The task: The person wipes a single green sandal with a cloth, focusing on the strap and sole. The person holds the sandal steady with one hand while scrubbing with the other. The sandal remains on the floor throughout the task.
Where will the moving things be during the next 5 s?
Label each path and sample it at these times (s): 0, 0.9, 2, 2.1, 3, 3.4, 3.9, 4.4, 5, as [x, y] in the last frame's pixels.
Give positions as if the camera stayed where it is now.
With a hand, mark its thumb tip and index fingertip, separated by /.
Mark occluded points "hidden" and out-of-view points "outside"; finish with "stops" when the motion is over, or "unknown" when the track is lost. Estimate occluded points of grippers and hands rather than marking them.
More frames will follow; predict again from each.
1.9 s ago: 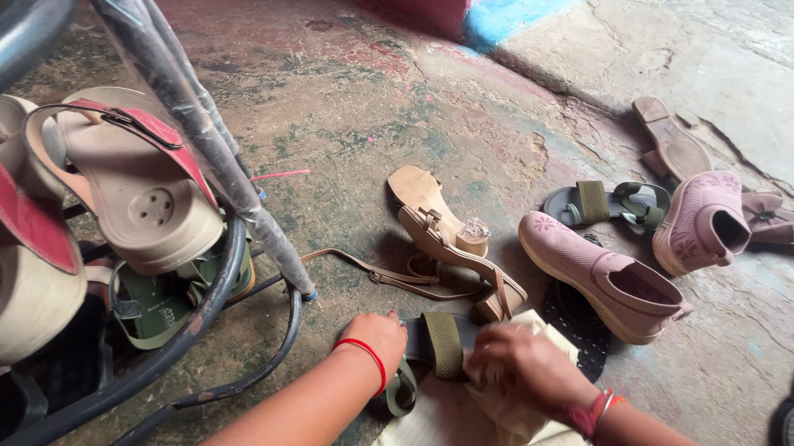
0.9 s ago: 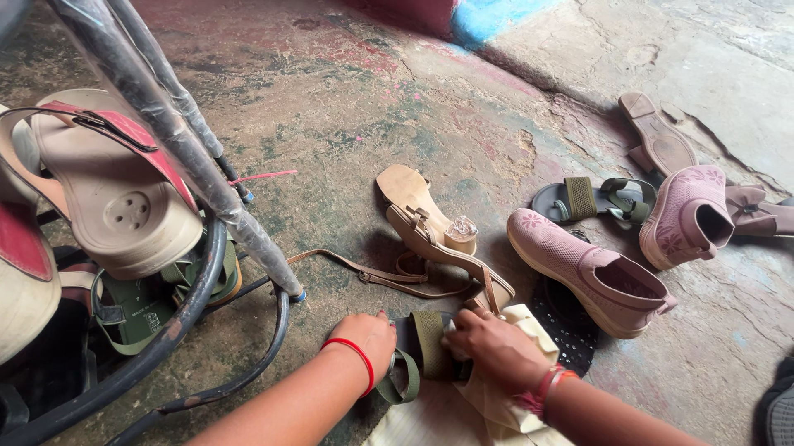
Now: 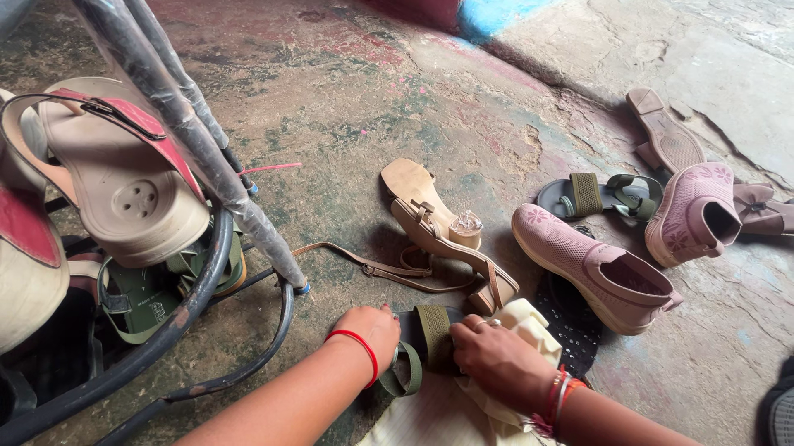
green strappy sandal: [419, 342] [415, 362] [426, 378] [421, 377] [408, 330] [411, 340] [456, 361] [450, 362] [433, 362]
cream cloth: [496, 390] [490, 383] [494, 379] [496, 374] [481, 345] [495, 346] [534, 384] [522, 386] [502, 397]
left hand: [382, 336]/[379, 323] [396, 369]/[396, 360] [421, 338]/[425, 335] [419, 332]/[423, 324] [393, 323]/[371, 324] [397, 326]/[382, 328] [441, 336]/[443, 326] [444, 338]/[425, 322] [417, 342]/[416, 318]
right hand: [468, 365]/[475, 368] [473, 345]/[455, 327] [507, 331]/[476, 309] [515, 322]/[488, 303] [432, 372]/[407, 368] [450, 374]/[442, 377] [500, 308]/[484, 308] [503, 343]/[476, 336] [473, 388]/[467, 395]

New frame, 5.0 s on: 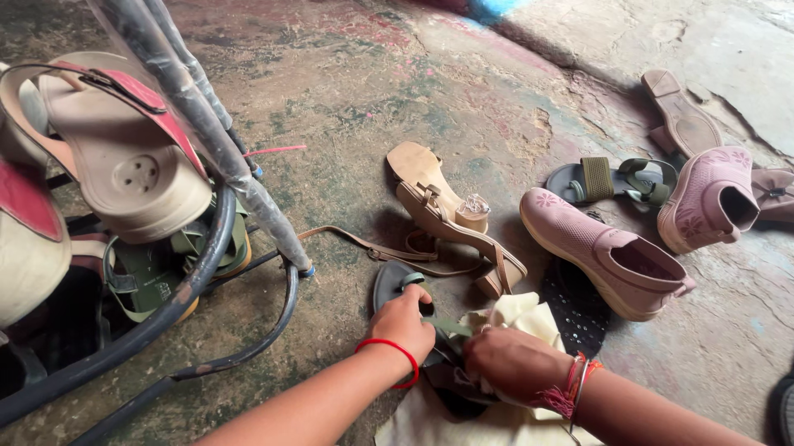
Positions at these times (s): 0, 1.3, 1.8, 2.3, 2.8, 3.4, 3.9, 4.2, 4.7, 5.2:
green strappy sandal: [440, 343] [409, 316] [453, 317] [439, 327] [448, 321] [491, 336] [499, 315] [431, 329] [419, 341] [424, 347]
cream cloth: [509, 378] [527, 402] [521, 356] [494, 351] [509, 340] [539, 352] [542, 348] [492, 352] [483, 361] [489, 361]
left hand: [424, 323]/[423, 300] [451, 368]/[458, 361] [458, 275]/[445, 272] [427, 249]/[418, 253] [452, 268]/[454, 266] [501, 301]/[494, 300] [518, 269]/[506, 304] [449, 295]/[430, 325] [426, 296]/[414, 297] [419, 317]/[402, 318]
right hand: [480, 368]/[474, 375] [526, 322]/[506, 309] [530, 279]/[518, 243] [478, 310]/[459, 273] [501, 285]/[494, 252] [508, 273]/[491, 261] [512, 260]/[499, 251] [471, 312]/[465, 279] [462, 324]/[450, 289] [476, 302]/[462, 264]

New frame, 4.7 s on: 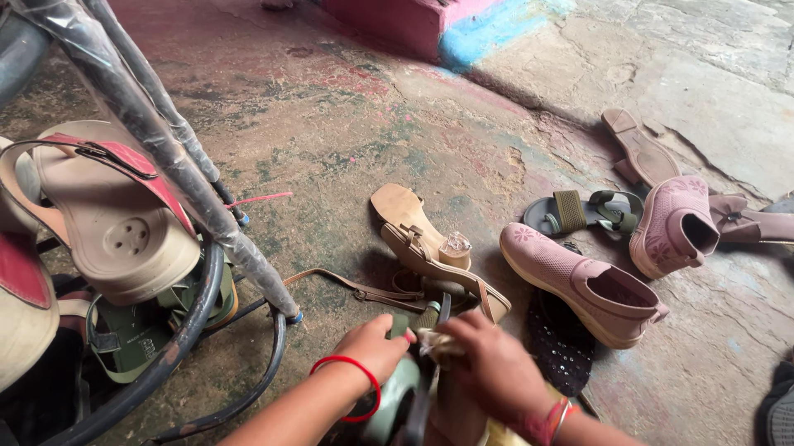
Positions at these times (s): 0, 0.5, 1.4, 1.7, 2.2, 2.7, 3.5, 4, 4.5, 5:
green strappy sandal: [407, 384] [413, 390] [433, 402] [416, 420] [402, 406] [402, 398] [404, 398] [403, 402] [402, 394] [402, 396]
cream cloth: [471, 403] [477, 402] [498, 407] [482, 407] [473, 403] [472, 414] [479, 426] [486, 426] outside [497, 407]
left hand: [412, 336]/[400, 337] [405, 358]/[389, 360] [432, 369]/[434, 371] [419, 372]/[418, 355] [369, 416]/[362, 394] [356, 417]/[364, 398] [356, 415]/[362, 400] [389, 414]/[373, 379] [387, 420]/[366, 356] [375, 409]/[382, 373]
right hand: [448, 365]/[434, 328] [461, 340]/[445, 303] [482, 348]/[458, 320] [453, 348]/[449, 323] [408, 341]/[392, 333] [425, 355]/[399, 347] [447, 395]/[435, 390] [434, 411]/[436, 410] [439, 424]/[421, 415] outside

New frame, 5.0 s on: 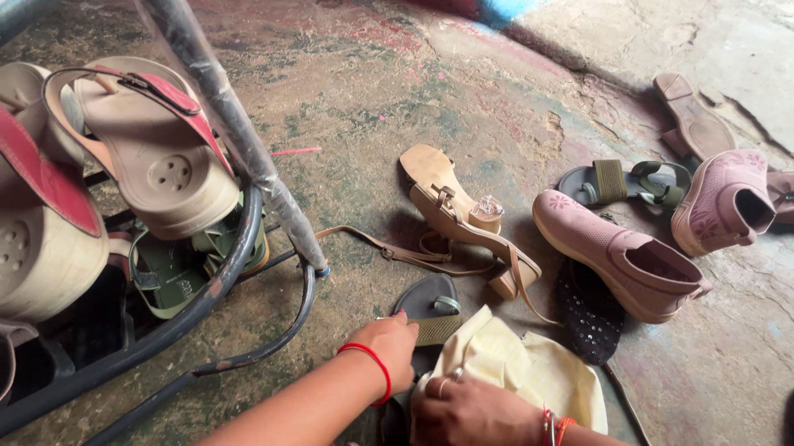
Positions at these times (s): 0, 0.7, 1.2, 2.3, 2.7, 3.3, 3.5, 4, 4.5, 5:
green strappy sandal: [426, 353] [423, 357] [416, 355] [413, 358] [414, 358] [415, 363] [417, 368] [421, 363] [414, 366] [409, 365]
cream cloth: [521, 369] [520, 370] [517, 368] [514, 369] [505, 369] [495, 386] [493, 379] [507, 371] [508, 386] [515, 376]
left hand: [400, 363]/[407, 331] [412, 379]/[413, 327] [395, 363]/[418, 322] [396, 359]/[415, 327] [383, 365]/[407, 330] [377, 374]/[398, 337] [381, 384]/[389, 346] [383, 396]/[397, 339] [374, 394]/[399, 335] [374, 391]/[397, 333]
right hand: [436, 442]/[427, 432] [448, 439]/[426, 425] [424, 432]/[411, 422] [437, 414]/[432, 409] [457, 402]/[442, 400] [457, 359]/[445, 358] [445, 347]/[411, 338] [462, 303]/[433, 298] [477, 319]/[454, 319] [461, 315]/[431, 299]

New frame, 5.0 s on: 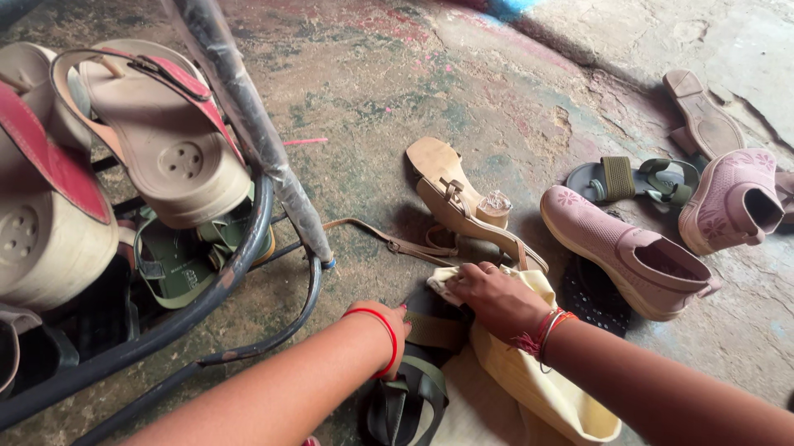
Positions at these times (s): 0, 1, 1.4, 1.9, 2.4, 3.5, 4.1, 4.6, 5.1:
cream cloth: [527, 369] [525, 387] [508, 374] [509, 379] [496, 372] [499, 380] [516, 370] stops
right hand: [473, 308]/[443, 291] [501, 337]/[473, 329] [491, 329]/[462, 318] [487, 359]/[475, 362] [451, 315]/[440, 308] [459, 349]/[434, 345] [480, 311]/[461, 302] [483, 314]/[463, 297] [498, 329]/[479, 317]

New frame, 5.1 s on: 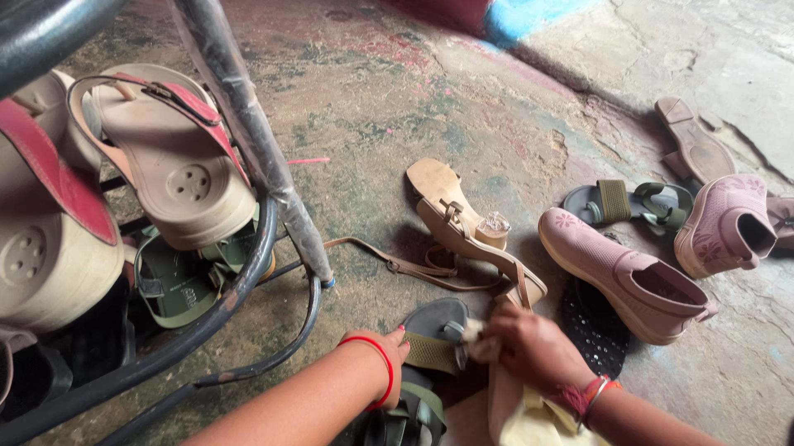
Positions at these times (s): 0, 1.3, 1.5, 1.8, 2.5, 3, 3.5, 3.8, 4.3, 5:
green strappy sandal: [424, 374] [428, 376] [427, 374] [427, 372] [418, 374] [425, 376] [424, 356] [428, 357] [426, 361] [432, 363]
cream cloth: [521, 399] [508, 387] [505, 388] [514, 394] [512, 370] [514, 377] [504, 381] [508, 380] [508, 375] [519, 388]
left hand: [372, 402]/[404, 342] [373, 403]/[406, 345] [377, 403]/[403, 343] [375, 406]/[404, 349] [372, 419]/[395, 352] outside/[402, 340] [398, 379]/[402, 314] [400, 382]/[409, 320] [395, 383]/[411, 326] [394, 386]/[399, 349]
right hand: [500, 350]/[480, 338] [472, 326]/[461, 302] [475, 331]/[455, 318] [488, 366]/[454, 352] [446, 393]/[420, 374] [448, 386]/[424, 375] [436, 409]/[424, 396] [445, 423]/[424, 413] [442, 426]/[441, 417] [483, 325]/[477, 321]

